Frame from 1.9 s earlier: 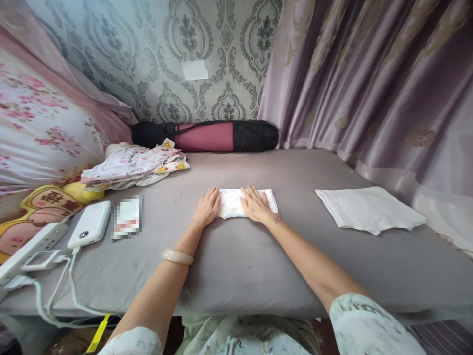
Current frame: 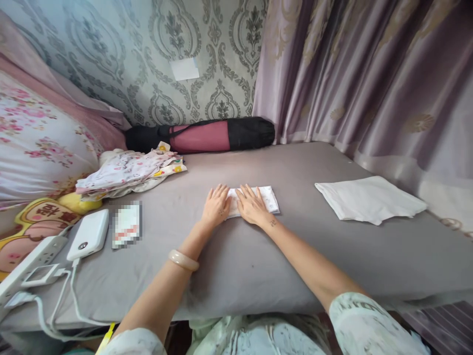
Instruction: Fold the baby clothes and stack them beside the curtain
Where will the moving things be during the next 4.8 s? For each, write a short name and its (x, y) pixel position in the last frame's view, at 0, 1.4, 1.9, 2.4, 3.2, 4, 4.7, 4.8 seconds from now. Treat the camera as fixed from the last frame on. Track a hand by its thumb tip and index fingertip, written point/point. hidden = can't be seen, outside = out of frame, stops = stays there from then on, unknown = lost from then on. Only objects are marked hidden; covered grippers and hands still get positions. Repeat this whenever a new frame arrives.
white baby garment with pale print and blue trim: (247, 200) (243, 202) (240, 204) (278, 196) (369, 188) (364, 201) stops
left hand: (229, 199)/(228, 189) (223, 199)/(215, 189) (221, 203)/(212, 208) (261, 184)/(251, 189) (351, 187)/(341, 190) (345, 198)/(336, 201) stops
right hand: (237, 201)/(235, 190) (264, 194)/(263, 186) (268, 202)/(270, 205) (311, 195)/(311, 197) (402, 174)/(400, 178) (392, 191)/(390, 192) (398, 192)/(395, 194) (400, 193)/(400, 193)

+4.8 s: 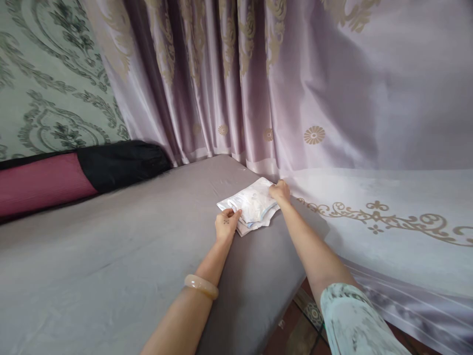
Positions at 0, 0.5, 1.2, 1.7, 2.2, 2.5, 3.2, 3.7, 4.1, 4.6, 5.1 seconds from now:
pink patterned long-sleeve baby shirt: outside outside outside outside outside outside outside outside outside (28, 270) (79, 261)
left hand: (240, 210)/(236, 211) (248, 215)/(238, 206) (157, 251)/(158, 245) (134, 262)/(141, 252) (126, 259)/(135, 252) outside unknown
right hand: (272, 187)/(273, 186) (251, 187)/(253, 185) (238, 197)/(236, 191) (231, 203)/(230, 199) (157, 231)/(157, 224) (106, 270)/(108, 261) (105, 273)/(107, 264) (106, 272)/(107, 265) (102, 274)/(101, 270) (77, 264)/(72, 252) (72, 259)/(95, 256)

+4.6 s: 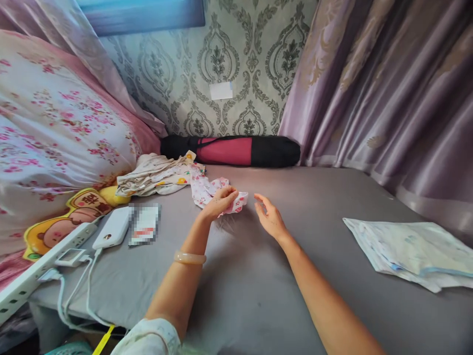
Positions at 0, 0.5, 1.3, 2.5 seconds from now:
pink patterned long-sleeve baby shirt: (213, 192) (228, 201) (250, 222) (261, 216)
left hand: (241, 192)/(238, 197) (251, 218)/(249, 211) (255, 211)/(255, 215) (233, 214)/(228, 214)
right hand: (256, 204)/(252, 196) (264, 201)/(267, 206) (260, 215)/(256, 212) (285, 226)/(285, 225)

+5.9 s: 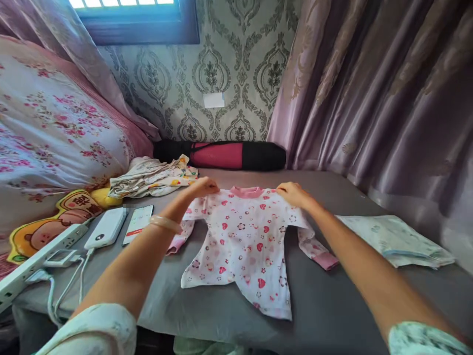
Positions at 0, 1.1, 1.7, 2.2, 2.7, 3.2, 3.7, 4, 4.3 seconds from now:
pink patterned long-sleeve baby shirt: (244, 240) (242, 224) (243, 225) (246, 225) (243, 220) (240, 224) (242, 222) (245, 219) (245, 219)
left hand: (219, 190)/(216, 193) (225, 184)/(223, 186) (244, 196)/(243, 189) (257, 189)/(257, 188) (277, 195)/(279, 193) (279, 198)/(280, 194) (285, 201)/(277, 191) (284, 202)/(276, 190) (279, 203)/(276, 191)
right hand: (276, 190)/(276, 194) (267, 187)/(269, 188) (246, 194)/(248, 188) (301, 221)/(312, 226) (314, 211)/(316, 210) (326, 200)/(329, 203) (332, 198)/(334, 198) (297, 189)/(296, 188) (277, 193)/(278, 191)

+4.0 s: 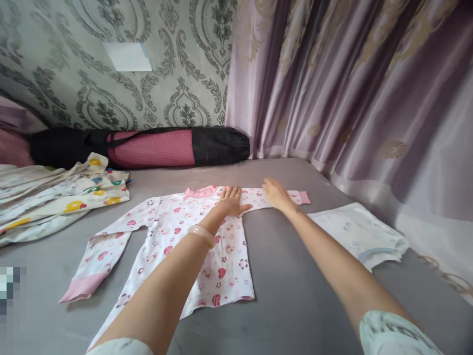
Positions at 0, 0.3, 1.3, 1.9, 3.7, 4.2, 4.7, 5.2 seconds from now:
left hand: (250, 206)/(241, 189) (245, 206)/(240, 190) (214, 208)/(214, 192) (95, 261)/(77, 263) unknown
right hand: (265, 187)/(263, 184) (240, 197)/(242, 190) unknown

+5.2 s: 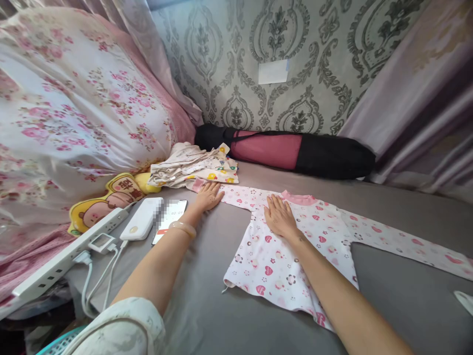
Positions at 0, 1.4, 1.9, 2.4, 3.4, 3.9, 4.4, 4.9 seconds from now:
pink patterned long-sleeve baby shirt: (294, 249) (294, 249) (297, 256) stops
left hand: (223, 192)/(218, 184) (243, 266)/(237, 244) (242, 274)/(230, 273) (240, 276)/(238, 261) (273, 253)/(268, 231) (272, 253)/(267, 235) (281, 222)/(276, 208) (282, 207)/(277, 197)
right hand: (266, 208)/(267, 198) (365, 327)/(347, 290) (374, 352)/(354, 328) (396, 354)/(356, 340) (295, 266)/(299, 245) (327, 279)/(328, 259) (306, 236)/(306, 221) (309, 216)/(313, 204)

